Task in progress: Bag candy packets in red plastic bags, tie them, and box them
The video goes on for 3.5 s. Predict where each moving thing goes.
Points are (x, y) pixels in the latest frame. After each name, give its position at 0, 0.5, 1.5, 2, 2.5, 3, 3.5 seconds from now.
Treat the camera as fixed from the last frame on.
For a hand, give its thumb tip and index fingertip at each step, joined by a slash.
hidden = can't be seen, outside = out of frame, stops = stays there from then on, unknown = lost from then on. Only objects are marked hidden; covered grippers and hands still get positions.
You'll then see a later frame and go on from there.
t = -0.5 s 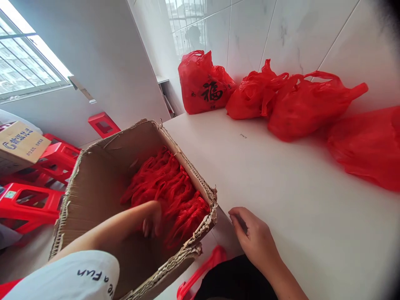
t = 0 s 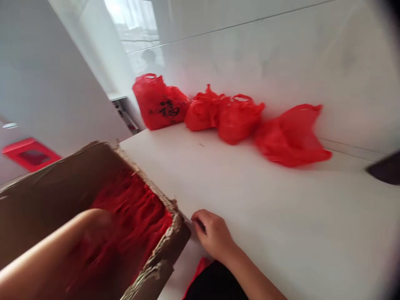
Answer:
large open red plastic bag: (292, 137) (292, 137) (327, 218) (310, 187) (295, 158) (332, 134) outside
bunch of small knotted red bags: hidden hidden hidden outside outside (352, 185) outside
right hand: (197, 224)/(191, 225) (291, 226)/(283, 221) (361, 213)/(376, 194) outside outside (392, 217)/(383, 203) outside

